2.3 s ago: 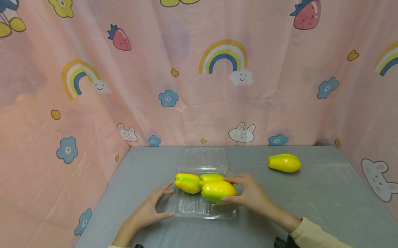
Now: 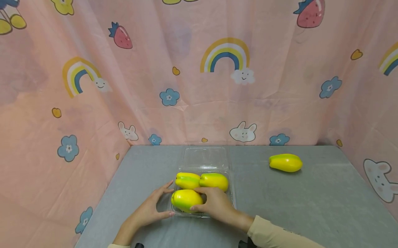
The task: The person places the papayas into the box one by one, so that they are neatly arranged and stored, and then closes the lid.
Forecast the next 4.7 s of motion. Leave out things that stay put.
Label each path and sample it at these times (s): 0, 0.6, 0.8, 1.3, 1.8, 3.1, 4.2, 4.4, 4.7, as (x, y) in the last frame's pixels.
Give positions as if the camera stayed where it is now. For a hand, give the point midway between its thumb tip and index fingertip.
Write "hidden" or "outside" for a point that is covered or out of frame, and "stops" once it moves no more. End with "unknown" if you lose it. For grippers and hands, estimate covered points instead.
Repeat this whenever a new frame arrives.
right hand: (197, 198) (196, 199) (195, 199) (197, 199) (200, 199) (268, 164) (292, 156) stops

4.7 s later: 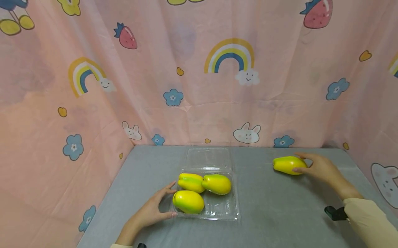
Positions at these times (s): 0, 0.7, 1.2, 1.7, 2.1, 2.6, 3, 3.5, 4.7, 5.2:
yellow-green papaya: (290, 165) (290, 165) (290, 166) (288, 168) (284, 168) (278, 171) (273, 173) (265, 175) (247, 178) (236, 180)
right hand: (296, 161) (297, 163) (297, 164) (295, 166) (291, 167) (286, 170) (281, 172) (274, 174) (257, 178) (247, 180)

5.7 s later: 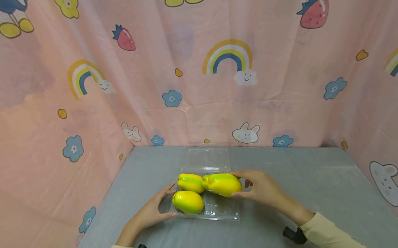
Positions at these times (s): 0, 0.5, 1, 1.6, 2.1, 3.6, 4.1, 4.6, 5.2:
yellow-green papaya: (225, 185) (219, 191) (217, 197) (217, 202) stops
right hand: (235, 184) (230, 190) (228, 197) (227, 201) (227, 201) (226, 202) (226, 202) (227, 201) (235, 188)

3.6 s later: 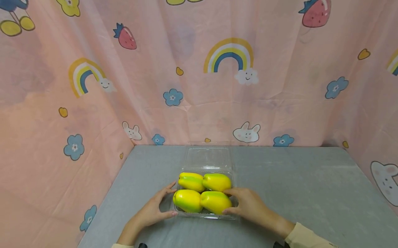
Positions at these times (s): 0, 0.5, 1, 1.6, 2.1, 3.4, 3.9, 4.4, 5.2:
right hand: (227, 201) (227, 201) (228, 200) (235, 187) (240, 178) (240, 157) stops

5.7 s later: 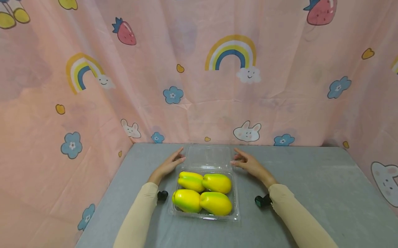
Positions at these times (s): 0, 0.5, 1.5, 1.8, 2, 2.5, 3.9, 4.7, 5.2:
yellow-green papaya: (187, 200) (187, 200) (188, 195) (188, 192) (189, 189) (190, 185) (191, 182) stops
yellow-green papaya: (216, 203) (216, 203) (216, 197) (216, 195) (216, 192) (217, 188) (218, 184) stops
clear plastic box with hinged lid: (207, 186) (207, 185) (207, 177) (207, 173) (207, 171) (207, 168) (207, 172) (207, 175) (207, 176)
left hand: (190, 152) (190, 151) (190, 144) (190, 140) (189, 138) (188, 134) (179, 149) (176, 168) (179, 173)
right hand: (238, 155) (238, 154) (238, 146) (240, 142) (240, 140) (242, 136) (245, 153) (246, 175) (245, 182)

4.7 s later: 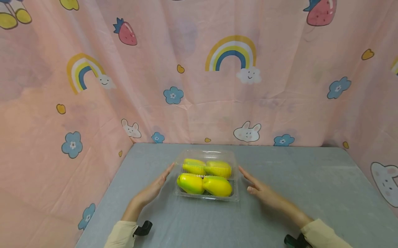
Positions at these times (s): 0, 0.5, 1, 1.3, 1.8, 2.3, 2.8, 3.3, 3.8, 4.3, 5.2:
left hand: (176, 168) (179, 173) (182, 177) (182, 177) stops
right hand: (245, 175) (245, 182) (243, 186) (242, 184) (239, 181) stops

